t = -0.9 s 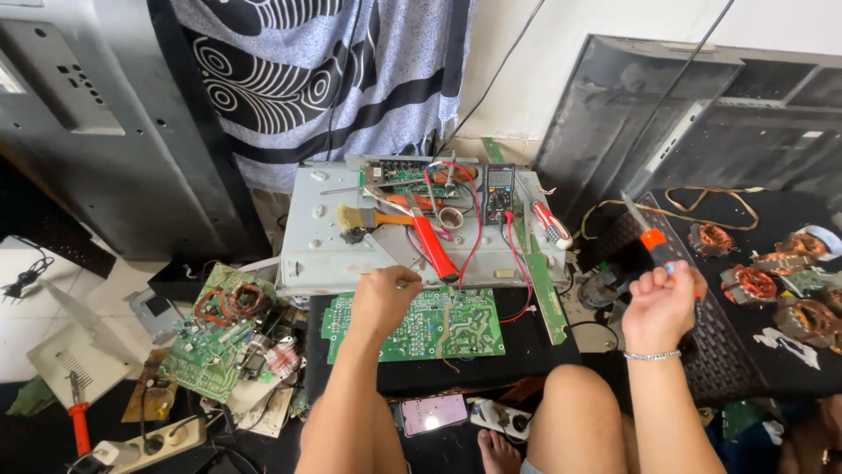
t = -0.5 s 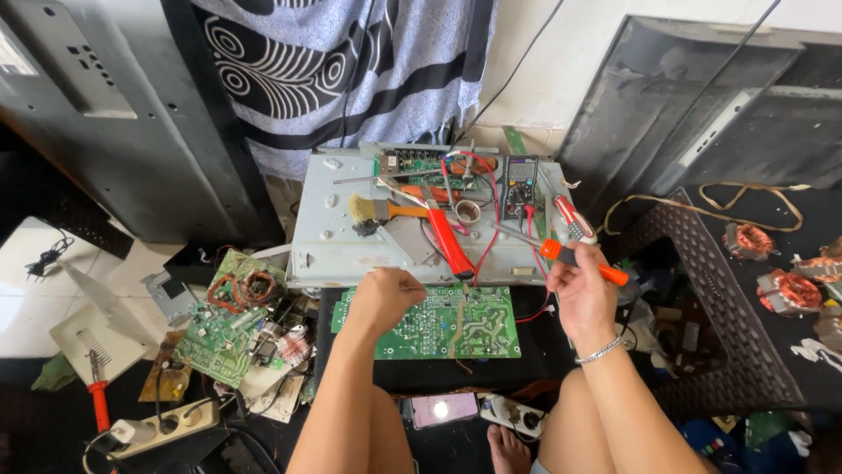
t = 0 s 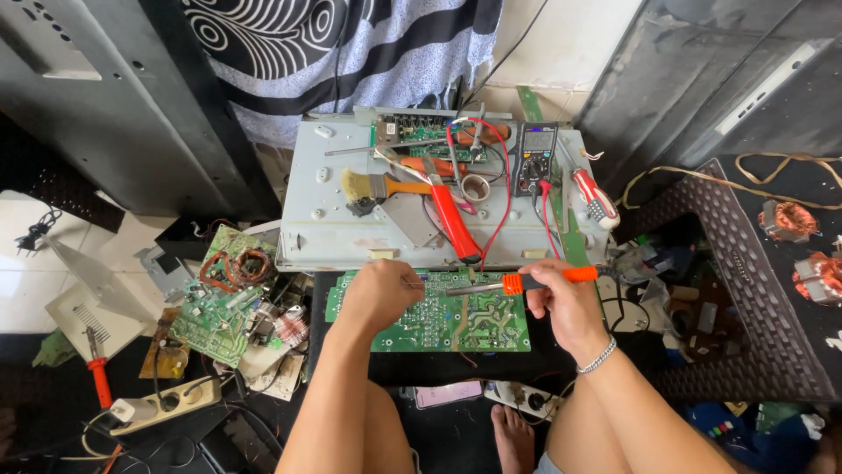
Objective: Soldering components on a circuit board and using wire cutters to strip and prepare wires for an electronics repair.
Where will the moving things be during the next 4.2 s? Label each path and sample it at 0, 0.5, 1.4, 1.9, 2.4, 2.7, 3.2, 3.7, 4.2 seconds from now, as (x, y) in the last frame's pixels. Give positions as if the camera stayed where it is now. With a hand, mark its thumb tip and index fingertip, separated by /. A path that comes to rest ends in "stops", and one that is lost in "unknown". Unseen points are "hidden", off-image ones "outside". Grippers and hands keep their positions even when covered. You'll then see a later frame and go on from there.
orange-handled soldering iron: (521, 282) (509, 286) (508, 289) (507, 288) (505, 289) (506, 289) (505, 289) (505, 298) (504, 303)
right hand: (537, 270)/(523, 269) (522, 274)/(510, 274) (518, 275)/(507, 275) (517, 276)/(506, 276) (517, 276)/(505, 275) (517, 275)/(505, 274) (516, 277)/(506, 276) (513, 286)/(505, 288) (512, 292)/(504, 293)

